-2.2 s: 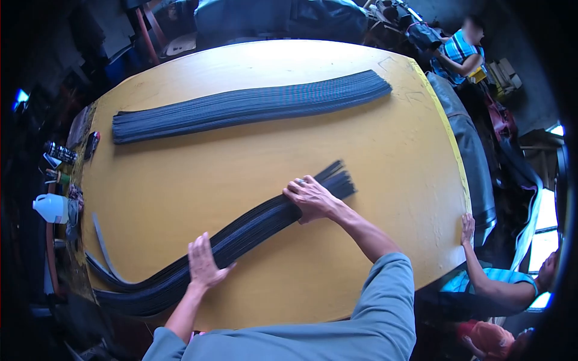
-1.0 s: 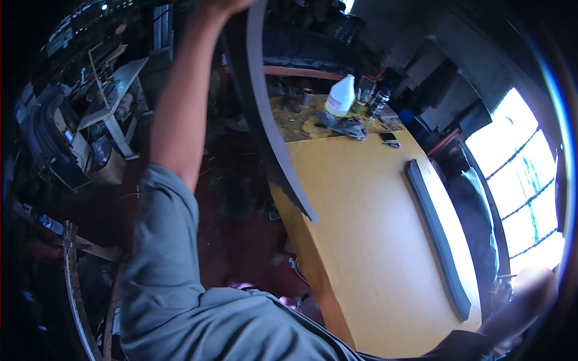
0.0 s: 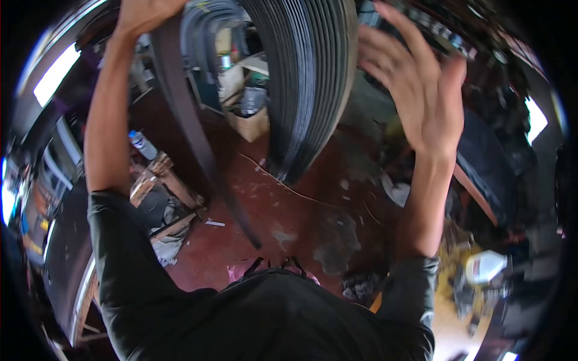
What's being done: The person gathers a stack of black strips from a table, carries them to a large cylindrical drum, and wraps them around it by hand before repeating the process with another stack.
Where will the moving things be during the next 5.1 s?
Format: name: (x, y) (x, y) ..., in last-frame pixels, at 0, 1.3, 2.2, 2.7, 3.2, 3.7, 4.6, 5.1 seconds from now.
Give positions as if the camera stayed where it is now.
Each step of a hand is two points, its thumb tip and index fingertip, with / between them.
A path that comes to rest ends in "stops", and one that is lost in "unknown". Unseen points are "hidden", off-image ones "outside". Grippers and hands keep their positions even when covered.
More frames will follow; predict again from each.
stack of black strips: (303, 50) (171, 45) (132, 53) (117, 59) (105, 71) (110, 85) (112, 85) (99, 92)
right hand: (465, 64)/(379, 15) (169, 36)/(169, 36) (140, 40)/(138, 42) (126, 45)/(120, 61) (108, 57)/(107, 67) (110, 64)/(111, 69) (105, 65)/(106, 75) (89, 78)/(91, 85)

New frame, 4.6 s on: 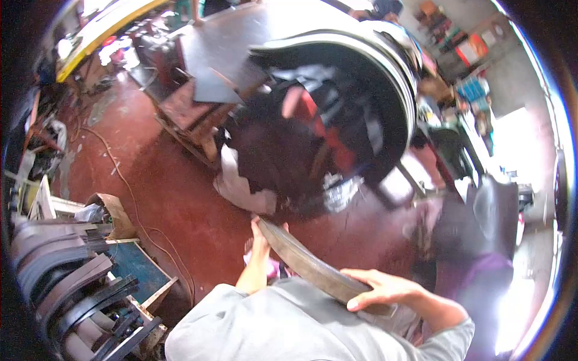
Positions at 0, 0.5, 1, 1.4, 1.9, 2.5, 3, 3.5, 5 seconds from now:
stack of black strips: (312, 268) (365, 242) (462, 148) (472, 115) (450, 89) (387, 56) (379, 53) (368, 45) (385, 48)
left hand: (255, 218)/(274, 224) (256, 199)/(278, 202) (431, 26)/(413, 30) (462, 10)/(451, 11) (448, 1)/(438, 5) outside (313, 7)/(315, 15) (302, 18)/(308, 25) (354, 27)/(345, 29)
right hand: (348, 308)/(338, 278) (432, 258)/(406, 248) (486, 207)/(466, 185) (494, 174)/(478, 155) (472, 142)/(455, 126) (423, 95)/(410, 90) (417, 91)/(412, 89) (413, 88)/(409, 87) (406, 69)/(396, 73)

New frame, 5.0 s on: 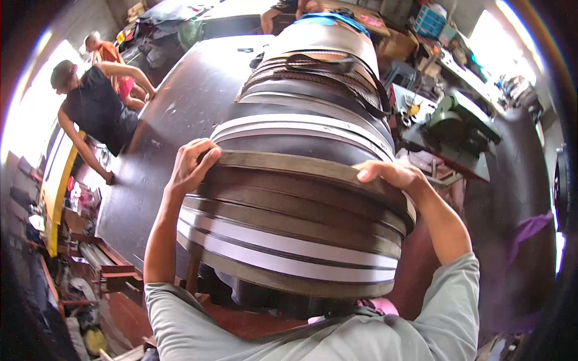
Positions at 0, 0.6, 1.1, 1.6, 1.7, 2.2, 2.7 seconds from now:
stack of black strips: (294, 166) (379, 196) (376, 205) (383, 206) (384, 206) (385, 205) (371, 212)
left hand: (219, 150)/(215, 151) (286, 167)/(287, 132) (343, 202)/(333, 172) (353, 209)/(342, 178) (350, 210)/(338, 182) (340, 208)/(338, 167) outside
right hand: (358, 176)/(344, 179) (414, 217)/(398, 200) (404, 238)/(391, 206) (410, 239)/(400, 205) (408, 237)/(398, 207) (405, 232)/(400, 204) (411, 246)/(411, 244)

